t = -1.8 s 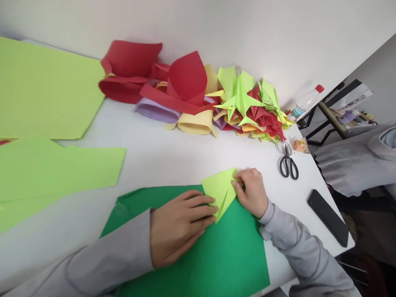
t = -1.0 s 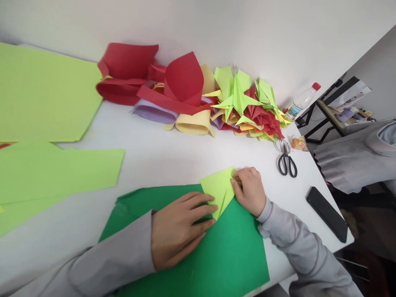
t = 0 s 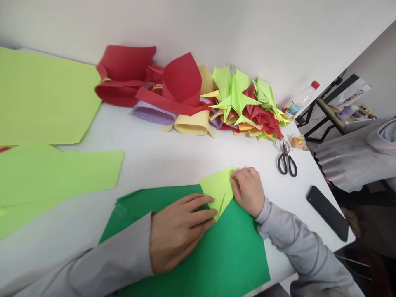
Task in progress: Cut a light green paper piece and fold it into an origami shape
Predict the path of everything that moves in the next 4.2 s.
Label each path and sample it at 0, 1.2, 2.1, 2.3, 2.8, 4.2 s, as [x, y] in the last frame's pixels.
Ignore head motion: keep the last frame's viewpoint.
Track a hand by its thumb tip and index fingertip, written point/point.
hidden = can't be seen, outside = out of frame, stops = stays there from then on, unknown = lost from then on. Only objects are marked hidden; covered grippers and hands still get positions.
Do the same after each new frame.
left hand: [201, 230]/[219, 225] [204, 225]/[224, 220] [196, 237]/[218, 234] [198, 235]/[221, 233] [222, 218]/[229, 219] [226, 211]/[232, 208]
right hand: [232, 180]/[231, 180] [232, 179]/[232, 181] [232, 179]/[232, 181] [232, 179]/[233, 181] [232, 180]/[232, 181] [234, 181]/[239, 177]

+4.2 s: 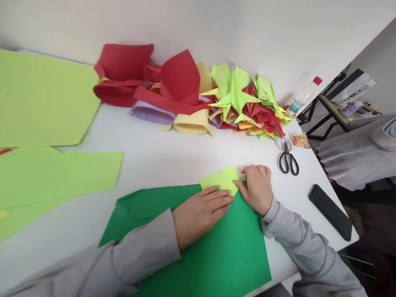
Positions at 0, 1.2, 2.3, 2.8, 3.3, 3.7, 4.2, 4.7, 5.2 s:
left hand: [227, 211]/[233, 207] [226, 211]/[232, 206] [227, 210]/[230, 209] [230, 211]/[231, 210] [223, 229]/[225, 225] [214, 237]/[221, 229] [226, 206]/[233, 203] [232, 223]/[235, 212] [221, 242]/[228, 229]
right hand: [235, 181]/[239, 176] [240, 182]/[243, 179] [236, 190]/[239, 178] [234, 192]/[238, 177] [235, 192]/[238, 177] [235, 191]/[238, 177] [236, 191]/[238, 177] [236, 189]/[239, 178] [239, 183]/[239, 176]

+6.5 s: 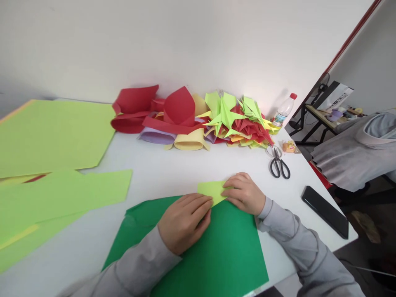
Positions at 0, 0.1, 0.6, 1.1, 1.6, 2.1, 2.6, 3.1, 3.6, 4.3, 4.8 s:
left hand: [211, 208]/[216, 204] [211, 208]/[217, 204] [208, 212]/[218, 211] [197, 200]/[203, 204] [203, 209]/[209, 211] [204, 208]/[209, 212] [197, 200]/[201, 204] [194, 198]/[199, 203] [195, 198]/[198, 203] [190, 198]/[195, 207] [204, 208]/[211, 208]
right hand: [225, 198]/[222, 196] [223, 200]/[220, 198] [219, 209]/[216, 212] [231, 198]/[226, 198] [219, 210]/[217, 210] [219, 211]/[215, 211] [227, 202]/[222, 203] [230, 200]/[224, 201] [231, 199]/[225, 198] [233, 193]/[229, 192] [219, 208]/[216, 209]

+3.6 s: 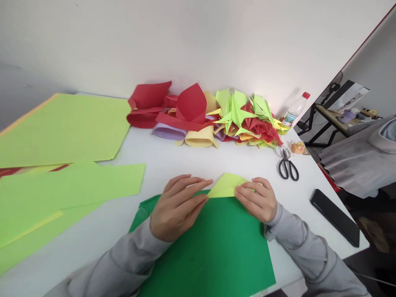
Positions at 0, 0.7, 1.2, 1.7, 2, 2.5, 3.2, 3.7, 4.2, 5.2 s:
small folded light green paper: [227, 186] [223, 184] [222, 194] [221, 195] [221, 195] [217, 194] [223, 190] [223, 186] [227, 177] [223, 208]
left hand: [206, 195]/[209, 201] [202, 195]/[207, 204] [214, 206]/[221, 206] [210, 204]/[219, 205] [214, 205]/[221, 205] [217, 209]/[224, 211] [207, 200]/[213, 202] [203, 192]/[206, 198] [200, 188]/[198, 193] [215, 195]/[213, 206]
right hand: [241, 198]/[235, 197] [242, 192]/[238, 191] [229, 207]/[225, 207] [228, 203]/[227, 200] [232, 206]/[226, 206] [224, 213]/[224, 215] [235, 202]/[236, 205] [238, 196]/[238, 200] [240, 189]/[247, 197] [228, 199]/[229, 197]

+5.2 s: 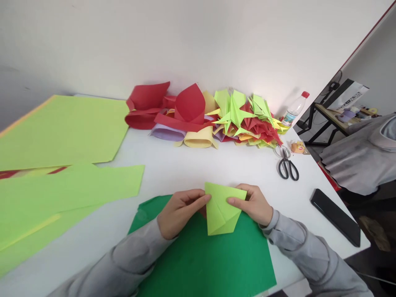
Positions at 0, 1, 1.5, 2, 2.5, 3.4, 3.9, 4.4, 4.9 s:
small folded light green paper: [223, 209] [227, 207] [224, 212] [224, 212] [231, 212] [228, 215] stops
left hand: [215, 196]/[213, 207] [214, 206]/[222, 201] [217, 208]/[221, 194] [217, 208]/[223, 193] [221, 212]/[222, 195] [222, 208]/[222, 192] [223, 211]/[221, 192] [223, 212]/[220, 192] [223, 212]/[224, 195]
right hand: [227, 200]/[229, 198] [234, 196]/[234, 197] [228, 206]/[220, 202] [229, 210]/[218, 205] [239, 198]/[238, 186] [238, 214]/[230, 209] [236, 217]/[230, 212] stops

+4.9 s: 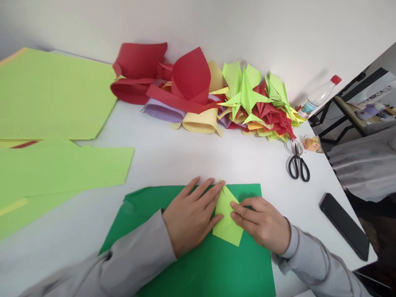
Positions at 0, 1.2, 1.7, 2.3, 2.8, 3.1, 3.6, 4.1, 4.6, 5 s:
left hand: [224, 212]/[225, 192] [223, 211]/[229, 194] [224, 210]/[227, 193] [229, 217]/[228, 193] [229, 218]/[232, 197] [228, 216]/[233, 198] [232, 218]/[236, 198] [231, 217]/[235, 197] stops
right hand: [238, 221]/[230, 215] [239, 221]/[230, 216] [239, 222]/[230, 215] [236, 221]/[230, 215] [238, 223]/[229, 215] [239, 225]/[232, 219] [238, 219]/[233, 214] [234, 220]/[229, 213] [241, 228]/[236, 220] [248, 236]/[241, 226]

